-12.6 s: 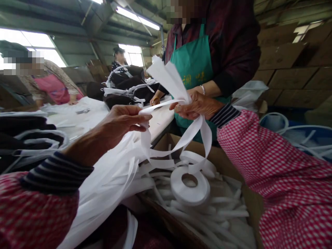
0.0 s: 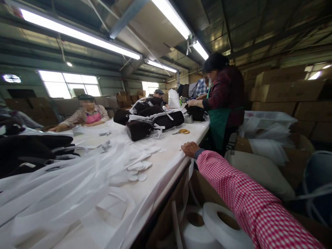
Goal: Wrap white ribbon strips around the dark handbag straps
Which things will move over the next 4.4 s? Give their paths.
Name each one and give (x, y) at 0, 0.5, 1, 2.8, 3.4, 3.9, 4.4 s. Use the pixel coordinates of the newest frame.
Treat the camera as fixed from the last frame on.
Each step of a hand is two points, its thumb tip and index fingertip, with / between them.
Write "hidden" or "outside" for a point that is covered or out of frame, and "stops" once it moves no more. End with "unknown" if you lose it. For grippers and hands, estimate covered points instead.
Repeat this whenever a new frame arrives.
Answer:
bunch of white ribbon strips: (153, 190) (159, 185) (173, 173) (175, 158) (181, 156) (190, 171) (186, 179)
yellow-handled scissors: (182, 131) (182, 131) (182, 131) (186, 139) (224, 176) (229, 186) (225, 186)
right hand: (185, 149)/(183, 149) (182, 149)/(183, 149) (180, 149)/(182, 149) (187, 142)/(189, 141) (224, 172)/(212, 189) (225, 185)/(213, 195) (222, 183)/(218, 202)

